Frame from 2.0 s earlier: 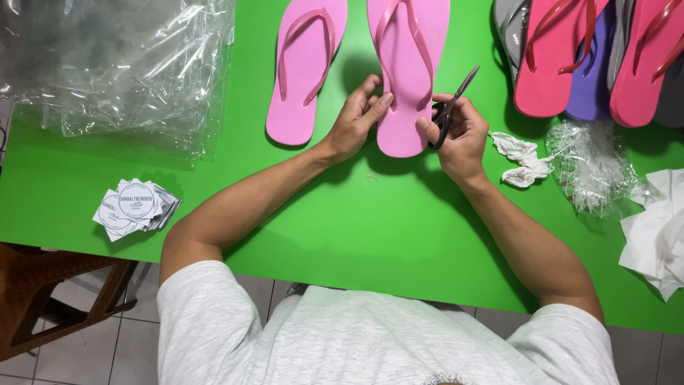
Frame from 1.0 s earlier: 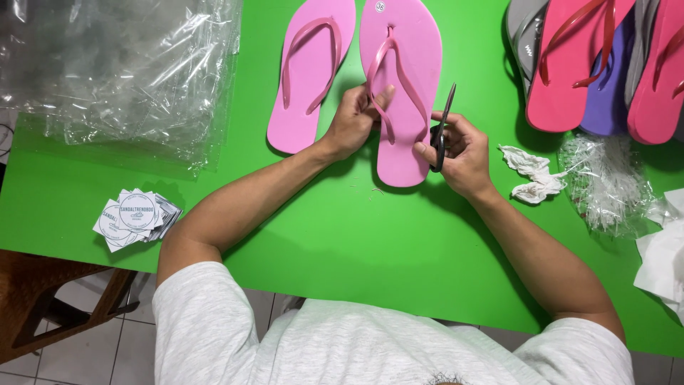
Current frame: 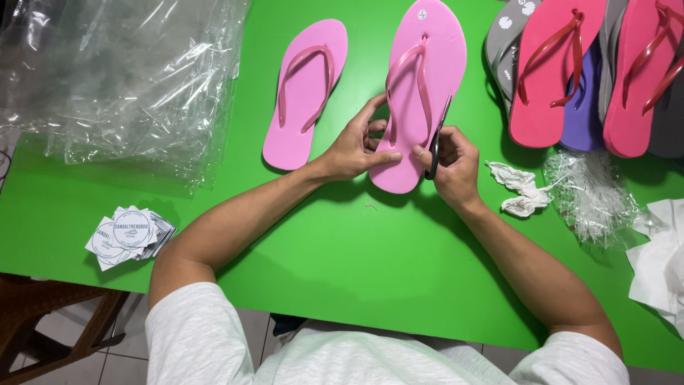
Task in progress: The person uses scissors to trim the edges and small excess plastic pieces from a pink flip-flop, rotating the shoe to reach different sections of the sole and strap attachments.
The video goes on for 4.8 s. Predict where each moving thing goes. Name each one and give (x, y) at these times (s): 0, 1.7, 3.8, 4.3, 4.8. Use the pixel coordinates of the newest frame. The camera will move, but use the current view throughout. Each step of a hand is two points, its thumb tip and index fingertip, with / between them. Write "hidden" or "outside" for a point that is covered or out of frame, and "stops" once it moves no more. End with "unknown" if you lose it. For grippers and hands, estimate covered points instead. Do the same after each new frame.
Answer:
pink flip-flop: (420, 96) (425, 99) (402, 92) stops

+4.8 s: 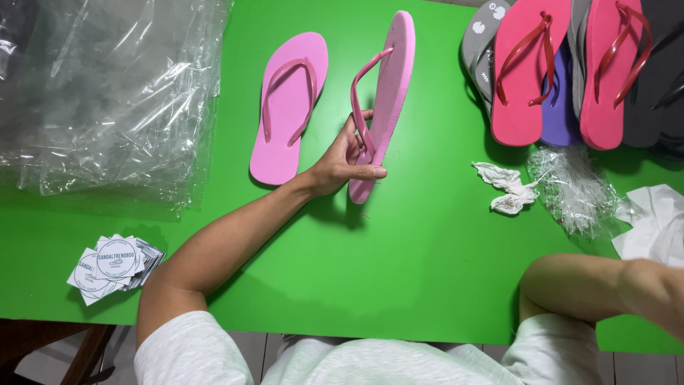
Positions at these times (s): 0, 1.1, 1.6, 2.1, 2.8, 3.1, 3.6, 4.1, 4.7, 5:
pink flip-flop: (388, 105) (414, 132) (415, 132) (385, 144) (388, 82) (388, 84) (401, 80) (386, 85) (368, 82) (366, 84)
black-handled scissors: hidden (493, 92) (494, 85) (448, 111) (426, 132) (426, 131) (426, 134) (424, 136) (428, 128) (432, 132)
left hand: (382, 173)/(377, 113) (396, 184)/(401, 149) (385, 167)/(398, 147) (371, 133)/(379, 120) (386, 157)/(376, 112) (373, 144)/(374, 116) (388, 166)/(369, 102) (388, 160)/(370, 106) (374, 144)/(365, 110) (368, 138)/(363, 110)

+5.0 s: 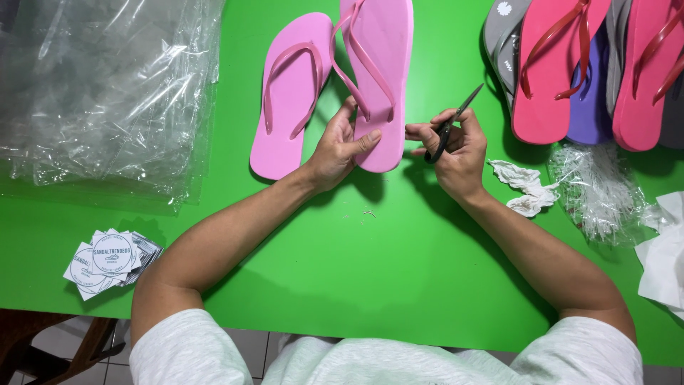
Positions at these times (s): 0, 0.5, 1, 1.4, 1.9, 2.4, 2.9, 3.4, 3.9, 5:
pink flip-flop: (378, 70) (378, 70) (371, 72) (383, 65) (353, 78) (341, 66) (334, 60) (326, 66) (327, 69) (333, 67)
black-handled scissors: (449, 124) (431, 143) (430, 145) (442, 126) (418, 143) (423, 151) (413, 148) stops
left hand: (379, 129)/(374, 99) (377, 127)/(374, 98) (382, 129)/(373, 96) (360, 115)/(387, 91) (371, 134)/(384, 105) (385, 140)/(374, 117) (369, 111)/(373, 105) (379, 121)/(376, 108) (379, 124)/(378, 111) (381, 131)/(380, 117)
right hand: (421, 129)/(433, 120) (402, 156)/(416, 131) (407, 169)/(420, 136) (417, 142)/(421, 133) (402, 156)/(403, 145) (395, 163)/(412, 143) (396, 158)/(419, 142) (394, 164)/(419, 145) stops

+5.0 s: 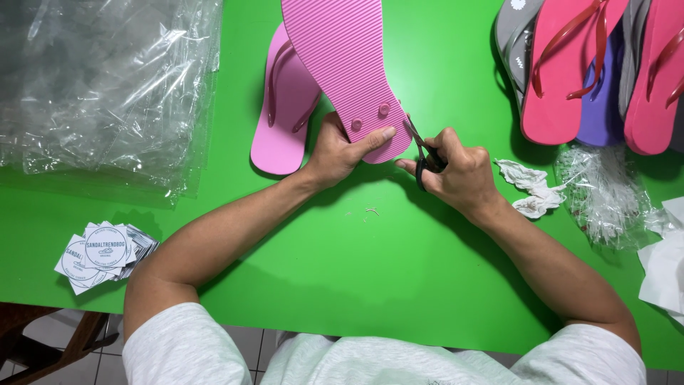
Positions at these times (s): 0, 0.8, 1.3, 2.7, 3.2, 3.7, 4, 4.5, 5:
pink flip-flop: (345, 59) (348, 61) (350, 62) (356, 65) stops
left hand: (393, 128)/(392, 114) (395, 129)/(395, 115) (396, 132)/(396, 118) (397, 138)/(397, 123) stops

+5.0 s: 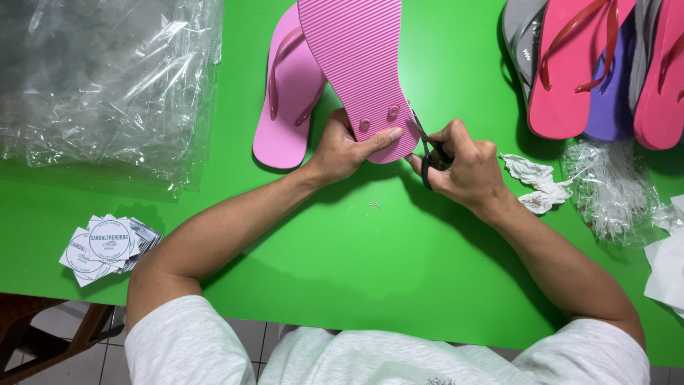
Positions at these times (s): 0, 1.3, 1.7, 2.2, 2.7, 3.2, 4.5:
pink flip-flop: (358, 59) (368, 63) (368, 65) (369, 65) (370, 65) (376, 67) (380, 67)
left hand: (401, 129)/(402, 117) (404, 138)/(405, 124) (403, 138)/(405, 123) (404, 138)/(405, 124) (404, 139)/(405, 125) (405, 143)/(408, 129) (406, 145)/(408, 127)
right hand: (412, 155)/(436, 141) (423, 150)/(439, 139) stops

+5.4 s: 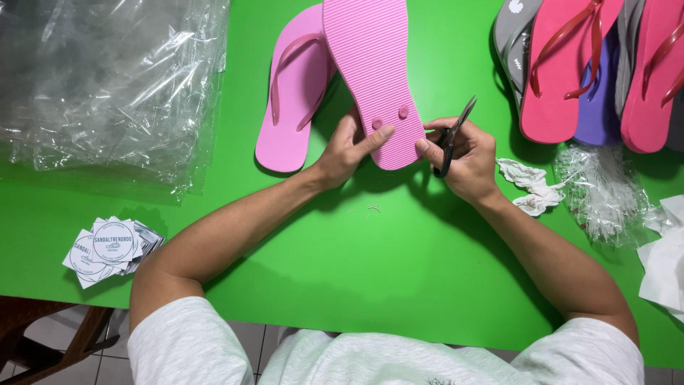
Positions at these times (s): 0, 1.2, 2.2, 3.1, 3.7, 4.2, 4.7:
pink flip-flop: (374, 64) (373, 80) (373, 82) (377, 91) (384, 101) (406, 124) (385, 113)
black-handled scissors: (452, 135) (430, 143) (430, 144) (429, 152) (439, 157) (451, 146) (438, 165)
left hand: (391, 128)/(391, 113) (385, 125)/(384, 124) (384, 128)/(384, 128) (389, 138)/(388, 126) (392, 122)/(392, 118) (409, 144)/(411, 140) (389, 133)/(400, 124)
right hand: (414, 142)/(424, 126) (411, 155)/(437, 138) (411, 159)/(437, 141) (408, 161)/(428, 137) (419, 172)/(430, 142) (420, 161)/(443, 133) (432, 190)/(428, 151)

